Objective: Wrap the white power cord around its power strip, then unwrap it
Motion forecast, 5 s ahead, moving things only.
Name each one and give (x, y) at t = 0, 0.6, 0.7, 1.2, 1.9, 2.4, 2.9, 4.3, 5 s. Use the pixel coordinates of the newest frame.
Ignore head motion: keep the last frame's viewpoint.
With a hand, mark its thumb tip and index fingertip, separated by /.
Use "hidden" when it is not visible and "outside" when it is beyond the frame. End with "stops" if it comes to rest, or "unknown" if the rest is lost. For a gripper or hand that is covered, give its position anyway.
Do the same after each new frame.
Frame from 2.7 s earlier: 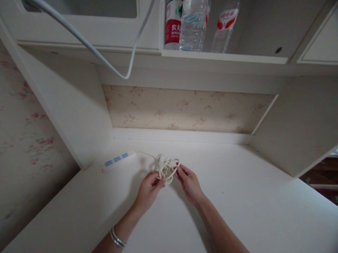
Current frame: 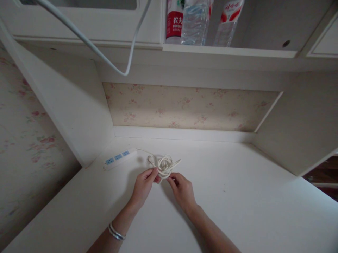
white power cord: (164, 167) (162, 164) (162, 164) (162, 164) (162, 170) (162, 175) (161, 176) (170, 170) (167, 178)
left hand: (158, 169)/(161, 175) (162, 173)/(160, 167) (164, 175)/(159, 166) (157, 172)/(156, 167) (150, 165)/(151, 167) (152, 164)/(155, 165) (154, 168)/(154, 172) (160, 175)/(165, 176) (161, 173)/(162, 179)
right hand: (169, 178)/(167, 178) (169, 180)/(164, 170) (169, 180)/(164, 170) (167, 183)/(162, 171) (169, 178)/(166, 179) (164, 185)/(172, 191) (175, 174)/(171, 180) (192, 161)/(188, 163) (187, 165)/(182, 162)

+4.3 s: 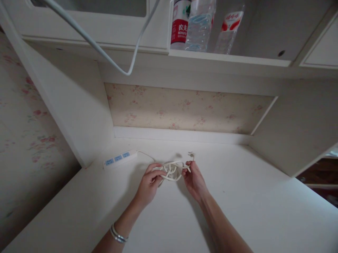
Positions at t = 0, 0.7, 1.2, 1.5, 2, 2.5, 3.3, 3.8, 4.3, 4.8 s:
white power cord: (172, 170) (169, 179) (171, 181) (169, 183) (162, 175) (162, 170) (163, 172) (165, 174) (165, 177) (163, 178)
left hand: (162, 175)/(167, 176) (163, 173)/(164, 179) (166, 182)/(164, 187) (165, 174)/(166, 181) (154, 167)/(155, 165) (152, 167)/(150, 161) (152, 168)/(152, 164) (153, 177)/(154, 167) (161, 178)/(160, 171) (156, 172)/(151, 178)
right hand: (193, 162)/(189, 163) (189, 165)/(184, 162) (194, 161)/(189, 160) (191, 163)/(190, 161) (181, 167)/(181, 168) (174, 177)/(175, 165) (182, 167)/(178, 166) (179, 168)/(177, 170) (175, 171)/(169, 169) (179, 169)/(176, 175)

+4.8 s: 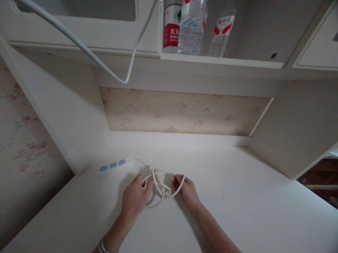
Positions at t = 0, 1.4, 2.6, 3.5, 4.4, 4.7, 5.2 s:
white power cord: (160, 185) (156, 186) (171, 177) (172, 176) (169, 173) (172, 173) (174, 180)
left hand: (151, 179)/(147, 185) (153, 179)/(153, 175) (162, 190)/(163, 185) (157, 184)/(159, 181) (141, 173)/(138, 172) (142, 174)/(139, 174) (156, 180)/(155, 182)
right hand: (176, 174)/(173, 181) (157, 195)/(161, 184) (186, 169)/(183, 171) (186, 169)/(180, 170) (180, 173)/(180, 168) (178, 175)/(181, 176) (186, 170)/(185, 171)

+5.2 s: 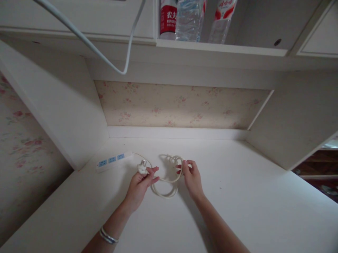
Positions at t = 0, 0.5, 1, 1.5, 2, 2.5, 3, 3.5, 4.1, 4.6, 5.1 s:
white power cord: (173, 173) (168, 173) (172, 172) (174, 169) (165, 172) (162, 175) (161, 175) (160, 175) (163, 176) (161, 175) (162, 178)
left hand: (155, 173)/(153, 175) (139, 164)/(138, 164) (161, 180)/(162, 177) (164, 182)/(167, 182) (165, 182)/(168, 174) (160, 187)/(162, 168) (166, 182)/(168, 174) (152, 173)/(153, 175) (148, 174)/(150, 170) (144, 169)/(144, 168) (159, 177)/(161, 177)
right hand: (184, 162)/(183, 164) (176, 168)/(178, 160) (181, 164)/(179, 161) (180, 165)/(179, 163) (167, 177)/(166, 173) (167, 178)/(162, 173) (168, 175)/(166, 178) (184, 162)/(184, 173) (204, 156)/(199, 160) (205, 158)/(198, 163) (193, 159)/(191, 163)

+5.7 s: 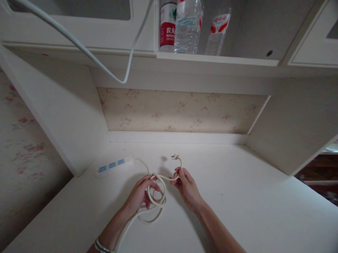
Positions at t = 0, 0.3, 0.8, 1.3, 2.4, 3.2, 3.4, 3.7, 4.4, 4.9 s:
white power cord: (157, 191) (158, 194) (161, 193) (160, 194) (158, 191) (169, 188) (170, 185) (169, 186) (172, 181) (172, 183)
left hand: (154, 180)/(158, 179) (157, 184)/(157, 181) (161, 188)/(167, 182) (158, 186)/(164, 190) (157, 183)/(157, 187) (134, 168)/(134, 170) (143, 171)/(144, 175) (154, 178)/(155, 185) (170, 201)/(173, 202) (160, 193)/(169, 184)
right hand: (181, 170)/(176, 172) (177, 174)/(172, 177) (173, 176)/(169, 176) (183, 167)/(182, 169) (161, 186)/(160, 192) (199, 165)/(197, 168) (198, 164)/(197, 167) (189, 166)/(188, 168) (190, 167)/(187, 174) (179, 179)/(176, 175)

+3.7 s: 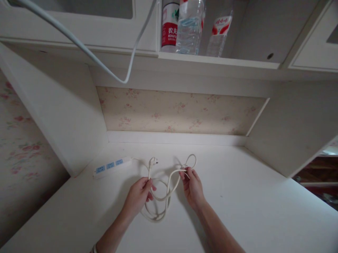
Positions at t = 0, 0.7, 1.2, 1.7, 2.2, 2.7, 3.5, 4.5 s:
white power cord: (168, 188) (172, 182) (171, 184) (165, 185) (161, 173) (163, 174) (172, 182) (158, 190)
left hand: (153, 179)/(154, 186) (169, 203)/(172, 204) (159, 194)/(168, 185) (146, 184)/(154, 178) (137, 185)/(144, 182) (143, 189)/(153, 187) (173, 207)/(178, 205) (150, 176)/(155, 173)
right hand: (189, 168)/(187, 170) (190, 169)/(187, 175) (178, 181)/(175, 176) (173, 197)/(169, 177) (203, 176)/(195, 170) (179, 183)/(175, 168) (184, 172)/(181, 171) (172, 188)/(165, 185)

